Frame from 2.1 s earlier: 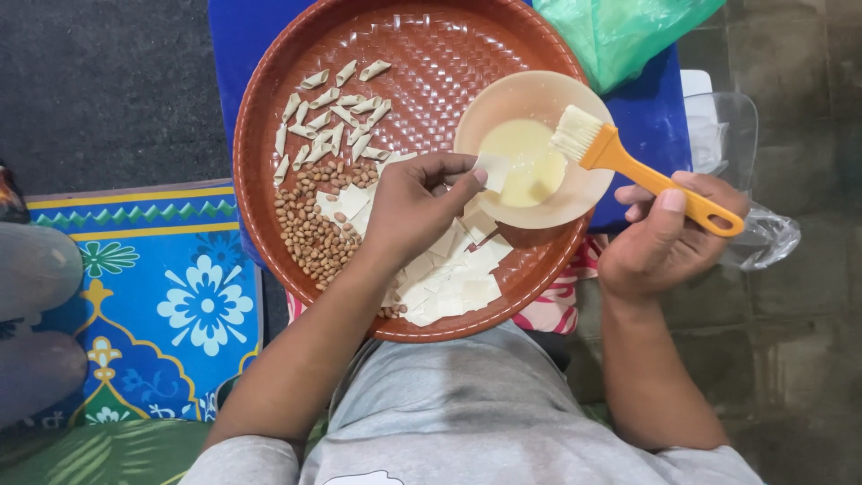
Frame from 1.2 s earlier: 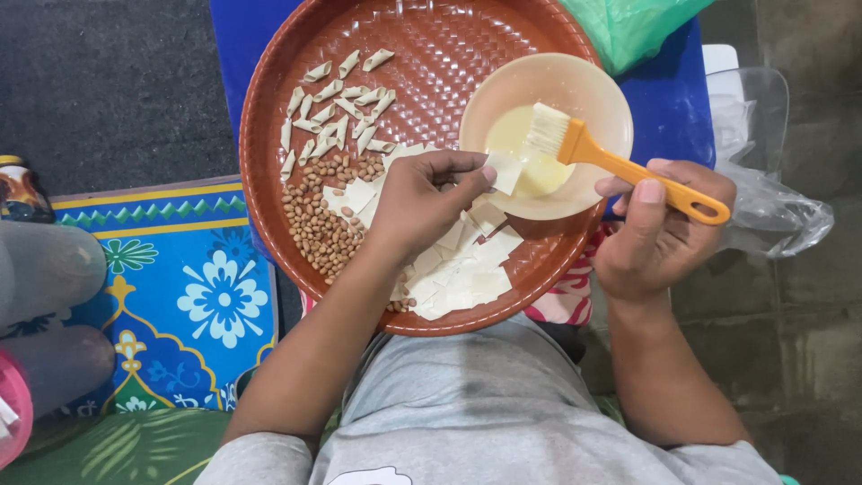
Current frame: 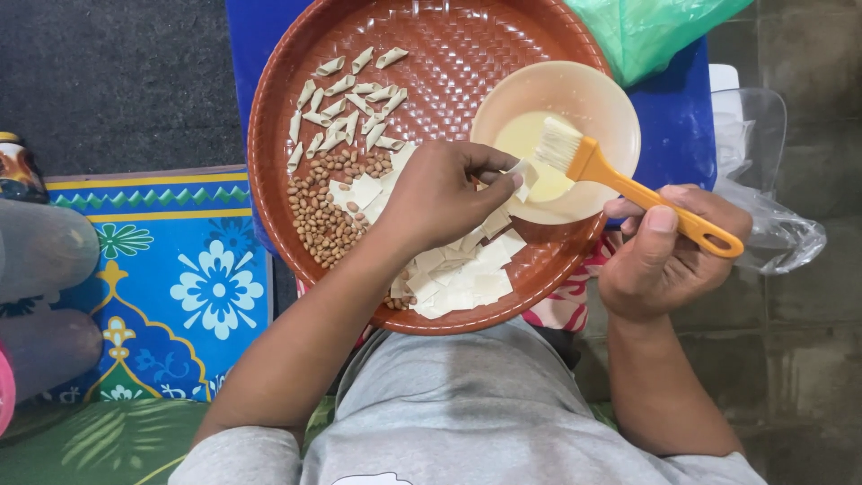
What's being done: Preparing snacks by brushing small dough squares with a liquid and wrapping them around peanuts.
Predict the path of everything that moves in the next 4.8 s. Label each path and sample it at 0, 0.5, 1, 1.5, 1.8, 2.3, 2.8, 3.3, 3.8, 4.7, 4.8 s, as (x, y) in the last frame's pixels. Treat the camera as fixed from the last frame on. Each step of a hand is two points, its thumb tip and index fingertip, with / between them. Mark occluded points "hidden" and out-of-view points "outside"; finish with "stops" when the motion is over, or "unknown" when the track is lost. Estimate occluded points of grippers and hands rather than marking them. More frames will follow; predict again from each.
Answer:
orange pastry brush: (636, 193) (642, 198) (647, 200) (642, 197) (637, 192) (618, 172) (644, 179) (661, 162) (654, 169) (659, 175) (652, 176)
small dough square: (523, 178) (525, 161) (531, 152) (529, 161) (540, 179) (526, 159) (518, 157) (523, 156) (531, 160) (526, 164) (524, 167)
left hand: (519, 175)/(516, 172) (517, 162)/(518, 151) (519, 156)/(519, 146) (520, 163)/(519, 150) (528, 178)/(524, 172) (507, 162)/(509, 142) (504, 154)/(500, 142) (510, 156)/(508, 147) (516, 155)/(519, 146) (513, 161)/(512, 154) (518, 165)/(517, 162)
right hand: (668, 210)/(674, 197) (672, 216)/(681, 202) (678, 220)/(687, 206) (672, 214)/(680, 203) (669, 208)/(675, 200) (645, 177)/(628, 171) (676, 193)/(659, 174) (715, 160)/(689, 151) (701, 159)/(678, 158) (714, 176)/(694, 163) (702, 182)/(685, 166)

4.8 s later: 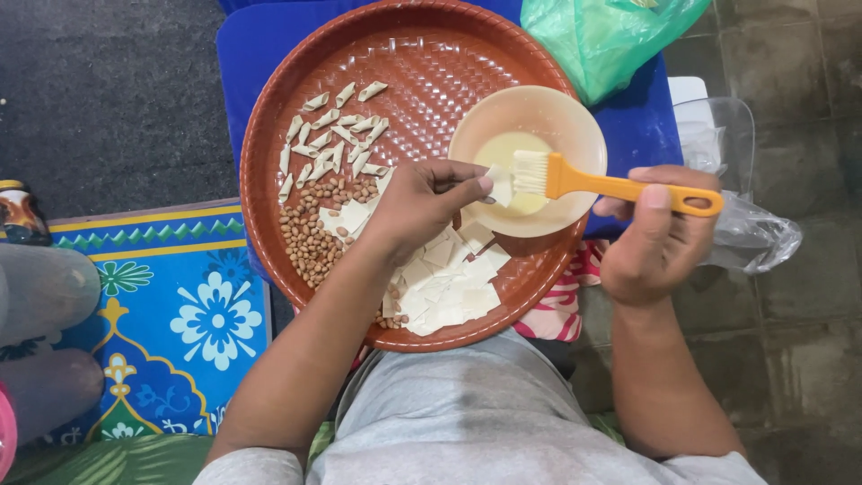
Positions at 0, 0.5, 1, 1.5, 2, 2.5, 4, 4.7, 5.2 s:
orange pastry brush: (613, 186) (599, 188) (593, 187) (604, 184) (595, 186) (602, 175) (582, 177) stops
small dough square: (498, 185) (498, 191) (501, 195) (496, 184) (494, 184) (492, 186) (455, 237) (466, 237) (472, 232)
left hand: (491, 184)/(492, 180) (492, 190)/(494, 183) (496, 190)/(494, 181) (489, 186)/(491, 174) (490, 187)/(492, 176) (480, 185)/(476, 175) (438, 253)/(441, 244) (450, 260)/(454, 247) (456, 270)/(465, 244)
right hand: (657, 189)/(643, 175) (638, 189)/(623, 178) (632, 183)/(607, 179) (647, 177)/(628, 174) (635, 182)/(621, 177) (637, 171)/(618, 168) (439, 287)/(437, 271) (457, 268)/(455, 255) (462, 258)/(466, 249)

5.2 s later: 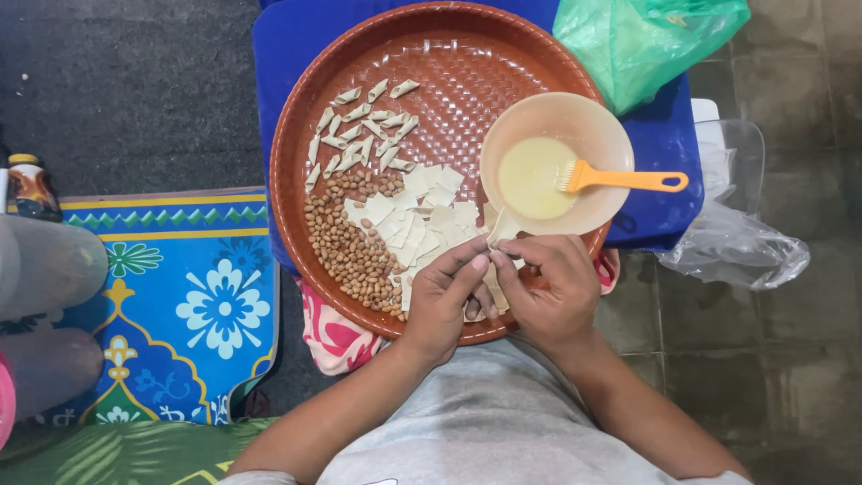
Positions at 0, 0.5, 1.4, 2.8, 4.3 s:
small dough square: (502, 229) (493, 233) (497, 232) (521, 242) (513, 244)
left hand: (481, 266)/(489, 242) (484, 261)/(486, 245) (486, 257)/(488, 245) (500, 256)/(507, 249) (495, 254)/(503, 247)
right hand: (495, 251)/(500, 243) (492, 251)/(495, 245) (497, 248)/(500, 241) (511, 254)/(518, 241) (512, 250)/(517, 238)

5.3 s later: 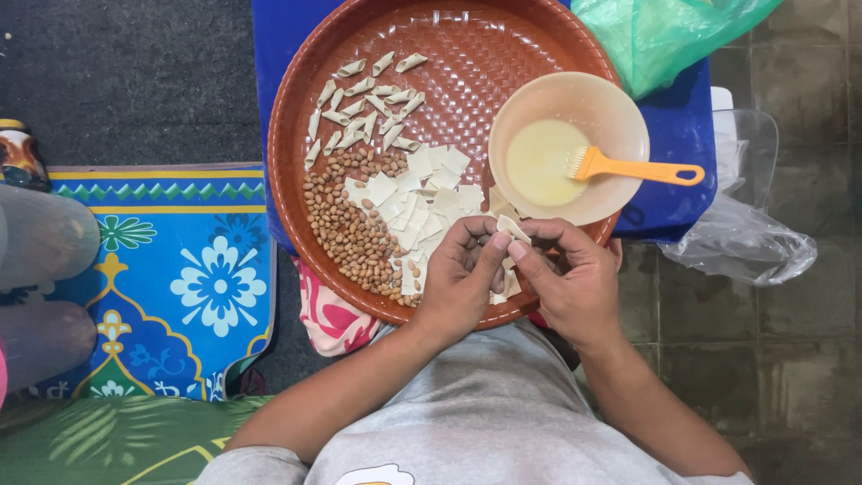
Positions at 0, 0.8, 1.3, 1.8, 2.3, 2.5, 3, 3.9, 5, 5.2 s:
left hand: (499, 239)/(501, 235) (503, 239)/(501, 235) (503, 238)/(501, 236) (504, 238)/(500, 237) (507, 240)/(498, 232) (510, 240)/(500, 233) (511, 244)/(498, 233) (516, 246)/(499, 228) (517, 242)/(498, 225) (517, 238)/(497, 222)
right hand: (513, 244)/(520, 228) (511, 248)/(515, 229) (511, 249)/(516, 227) (510, 249)/(513, 226) (516, 255)/(520, 232) (516, 255)/(521, 234) (520, 255)/(516, 242) (518, 256)/(506, 243) stops

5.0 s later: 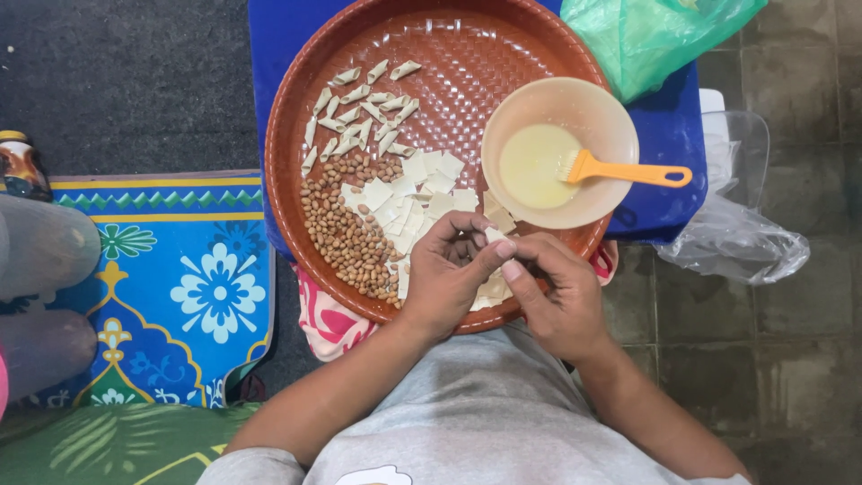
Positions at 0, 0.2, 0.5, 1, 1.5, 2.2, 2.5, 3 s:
left hand: (510, 245)/(491, 229) (510, 241)/(490, 226) (510, 235)/(491, 217) (512, 233)/(496, 217) (520, 245)/(498, 218) (517, 255)/(496, 225) stops
right hand: (508, 262)/(495, 248) (508, 264)/(499, 244) (506, 260)/(499, 236) (513, 252)/(504, 224) (527, 245)/(524, 229) (534, 243)/(526, 230) (530, 246)/(519, 239) (536, 242)/(524, 232)

